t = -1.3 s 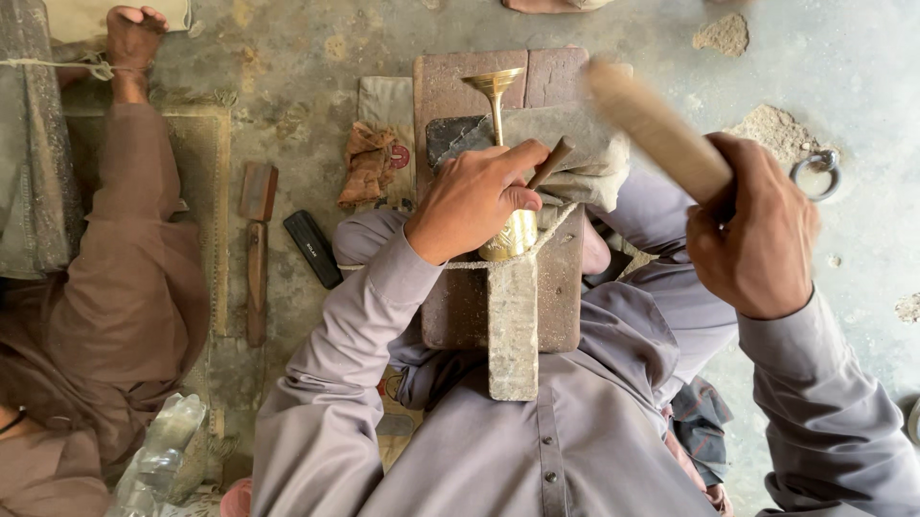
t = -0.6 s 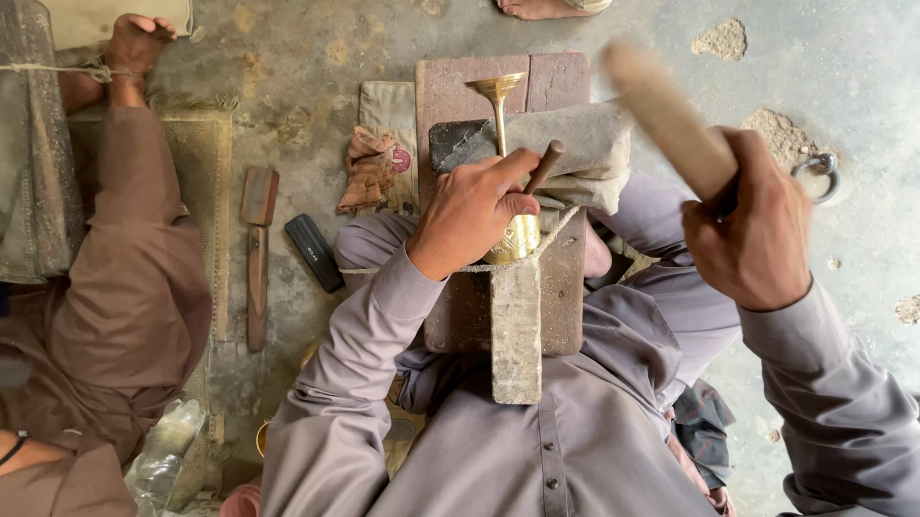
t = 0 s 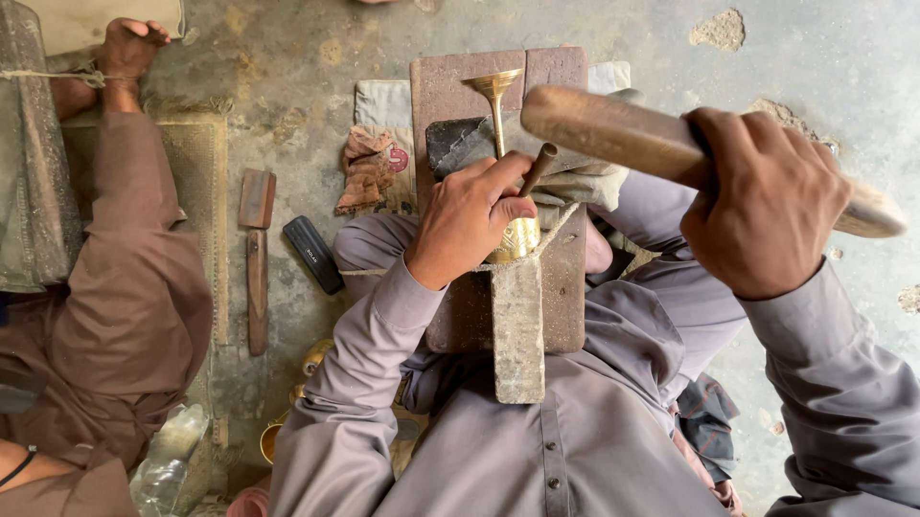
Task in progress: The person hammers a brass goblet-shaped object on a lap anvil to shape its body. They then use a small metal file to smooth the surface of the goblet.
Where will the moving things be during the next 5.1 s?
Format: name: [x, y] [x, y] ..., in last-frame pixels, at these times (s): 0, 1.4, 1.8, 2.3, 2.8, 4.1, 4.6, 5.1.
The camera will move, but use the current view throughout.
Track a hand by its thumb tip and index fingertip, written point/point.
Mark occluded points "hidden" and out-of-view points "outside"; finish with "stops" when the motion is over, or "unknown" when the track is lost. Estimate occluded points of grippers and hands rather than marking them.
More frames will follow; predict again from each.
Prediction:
wooden mallet stick: [704, 158] [726, 273] [625, 347] [604, 330] stops
small metal chisel: [533, 175] [438, 211] [456, 215] [464, 206] [464, 205] [359, 297] [352, 317] [382, 293]
left hand: [538, 203]/[527, 169] [461, 224]/[449, 217] [473, 232]/[468, 217] [478, 231]/[465, 215] [481, 225]/[478, 207] [386, 298]/[372, 288] [375, 315]/[362, 306] [405, 294]/[391, 284]
right hand: [717, 165]/[712, 120] [689, 308]/[723, 295] [627, 297]/[636, 281] [516, 221]/[526, 187] [524, 222]/[533, 200] [636, 234]/[634, 228] [614, 217]/[628, 213] [635, 249]/[654, 246]

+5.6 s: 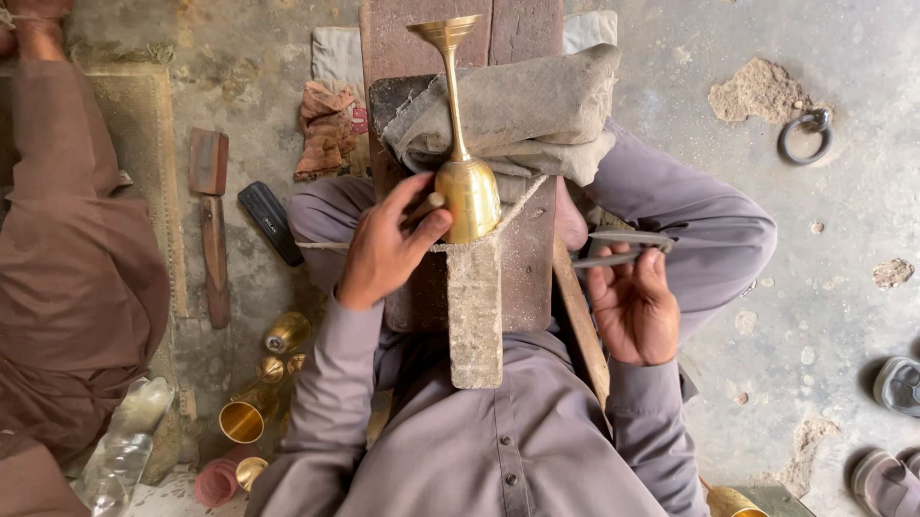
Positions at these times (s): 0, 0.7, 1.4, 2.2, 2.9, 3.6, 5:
brass goblet: [461, 161] [471, 158] [477, 151] [472, 159] [469, 157] [448, 160] [474, 157]
small metal chisel: [423, 211] [438, 202] [443, 220] [436, 205] [437, 205] [423, 217] [451, 176]
dark metal divider compass: [627, 247] [600, 207] [584, 214] [612, 220] [565, 240] [486, 241] [612, 225]
left hand: [439, 215]/[420, 177] [483, 211]/[440, 163] [480, 234]/[433, 176] [478, 235]/[438, 167] [487, 242]/[435, 166] [457, 237]/[438, 181] [481, 207]/[474, 164]
right hand: [655, 252]/[642, 240] [603, 211]/[607, 197] [578, 213]/[583, 204] [605, 223]/[612, 212] [556, 230]/[570, 219] [510, 244]/[485, 220] [603, 213]/[628, 200]

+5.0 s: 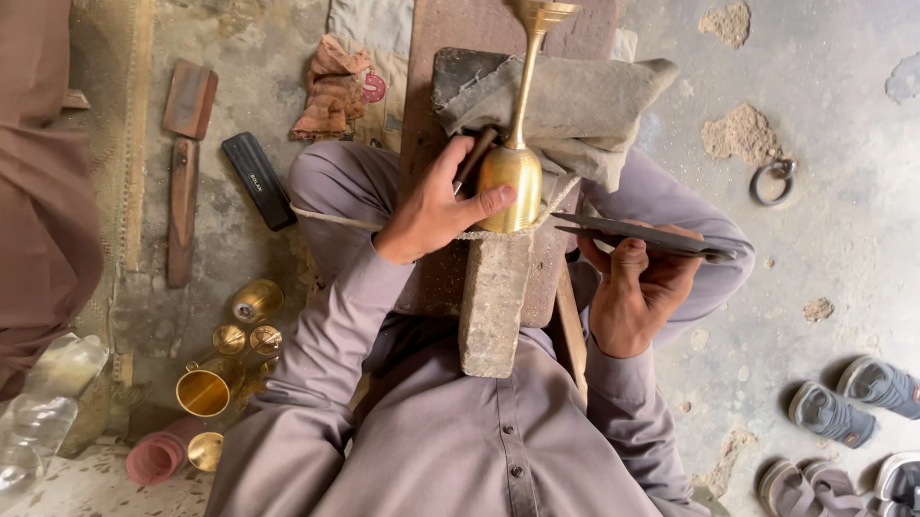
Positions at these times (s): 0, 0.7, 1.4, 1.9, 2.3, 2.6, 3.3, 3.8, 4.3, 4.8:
brass goblet: [515, 146] [519, 146] [529, 142] [533, 131] [530, 130] [525, 132] [517, 140] [524, 142] [513, 148] [504, 149]
small metal chisel: [473, 159] [471, 158] [475, 148] [475, 139] [466, 138] [463, 140] [456, 154] [479, 145] [485, 150] [479, 153]
dark metal divider compass: [643, 238] [620, 227] [529, 231] [530, 214] [531, 221] [527, 221] [557, 243] [698, 279] [729, 306] [726, 300]
left hand: [506, 198]/[492, 151] [485, 164]/[487, 152] [470, 162]/[483, 148] [467, 156]/[477, 130] [461, 155]/[484, 141] [458, 157]/[479, 142] [472, 167]/[478, 149] [507, 188]/[504, 133] [492, 185]/[500, 138] [483, 190]/[490, 142]
right hand: [639, 226]/[660, 217] [614, 215]/[627, 204] [544, 217]/[538, 209] [531, 204]/[535, 196] [522, 199]/[535, 201] [517, 203]/[525, 206] [535, 225]/[556, 225] [684, 269]/[714, 267] [716, 293]/[727, 299] [712, 294]/[725, 296]

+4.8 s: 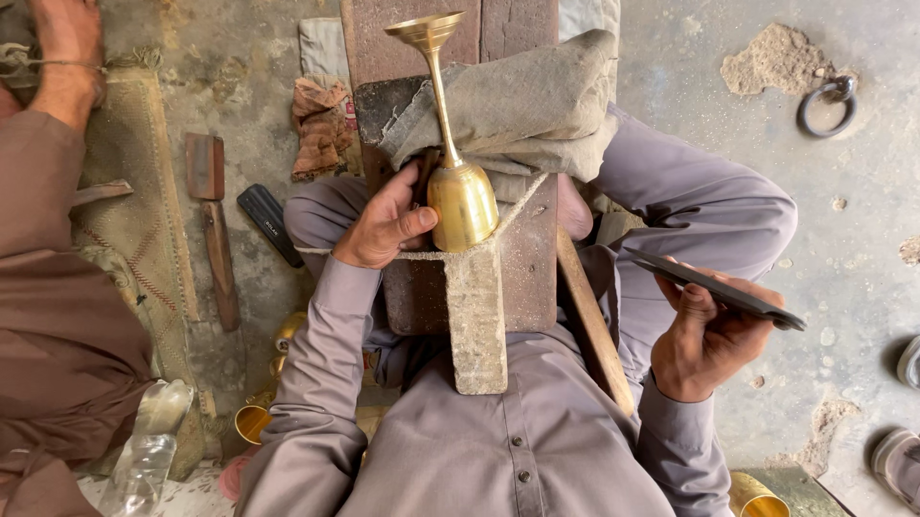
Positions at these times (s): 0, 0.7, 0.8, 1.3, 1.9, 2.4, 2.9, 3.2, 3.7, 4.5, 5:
small metal chisel: [424, 175] [399, 233] [401, 232] [391, 224] [404, 228] [398, 239] [362, 232] [390, 201] [413, 183] [457, 275] [545, 233]
dark metal divider compass: [716, 290] [480, 210] [452, 203] [408, 195] [425, 200] [408, 206] [514, 200] [791, 307] hidden hidden hidden
left hand: [427, 214]/[442, 158] [415, 232]/[403, 205] [423, 235]/[410, 200] [417, 224]/[405, 191] [423, 226]/[411, 199] [419, 228]/[408, 207] [384, 223]/[390, 200] [405, 197]/[420, 173] [441, 199]/[442, 171] [459, 292]/[456, 263] [433, 277]/[409, 249]
right hand: [697, 285]/[717, 284] [491, 229]/[502, 206] [470, 223]/[487, 202] [426, 216]/[441, 190] [441, 219]/[456, 197] [440, 225]/[427, 196] [503, 218]/[511, 210] [789, 306]/[798, 308] [642, 357]/[642, 353] [680, 281]/[694, 260] [506, 239]/[512, 218]

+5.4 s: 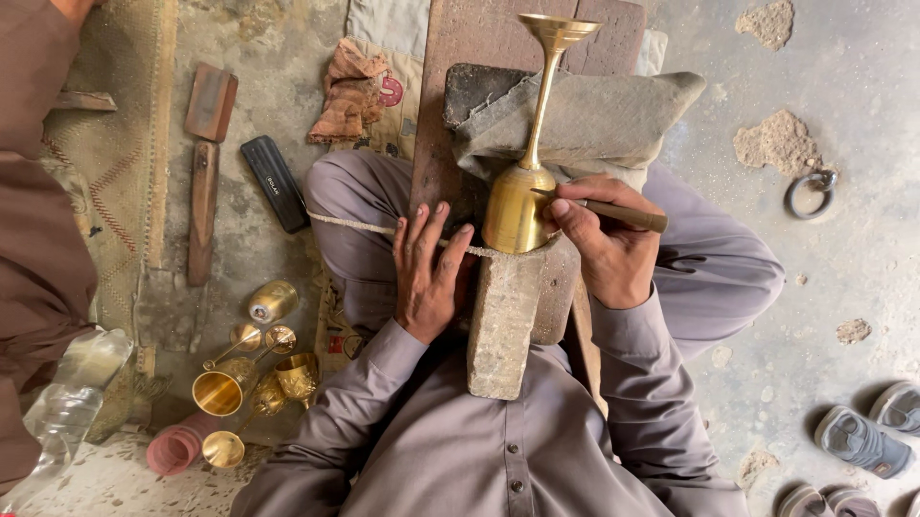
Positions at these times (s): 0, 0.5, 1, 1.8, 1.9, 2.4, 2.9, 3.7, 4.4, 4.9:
small metal chisel: [604, 208] [601, 204] [598, 205] [596, 211] [595, 209] [592, 234] [587, 244] [699, 296] [571, 170] [553, 151]
left hand: [452, 253]/[466, 225] [454, 251]/[467, 224] [455, 250]/[466, 224] [455, 248]/[466, 221] [455, 249]/[466, 222] [454, 248]/[466, 223] [451, 251]/[464, 225] [511, 220]/[493, 167] [491, 263]/[467, 204] [484, 256]/[461, 199]
right hand: [553, 202]/[556, 184] [564, 198]/[570, 185] [564, 203]/[568, 195] [554, 192]/[552, 185] [554, 194]/[557, 188] [553, 223]/[553, 221] [546, 236]/[550, 233] [679, 279]/[681, 269] [543, 173]/[523, 163] [522, 160]/[503, 160]

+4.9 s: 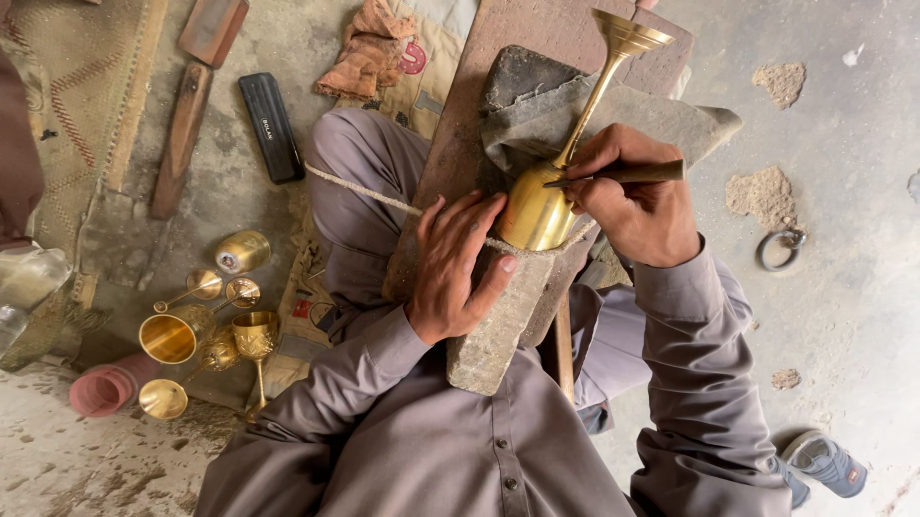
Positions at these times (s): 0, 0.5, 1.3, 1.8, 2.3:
small metal chisel: [618, 175] [625, 188] [628, 221] [632, 233] [628, 256]
right hand: [583, 176]/[565, 172] [588, 187]/[577, 183] [597, 214]/[587, 207] [601, 227]/[601, 218] [600, 249]/[599, 245]

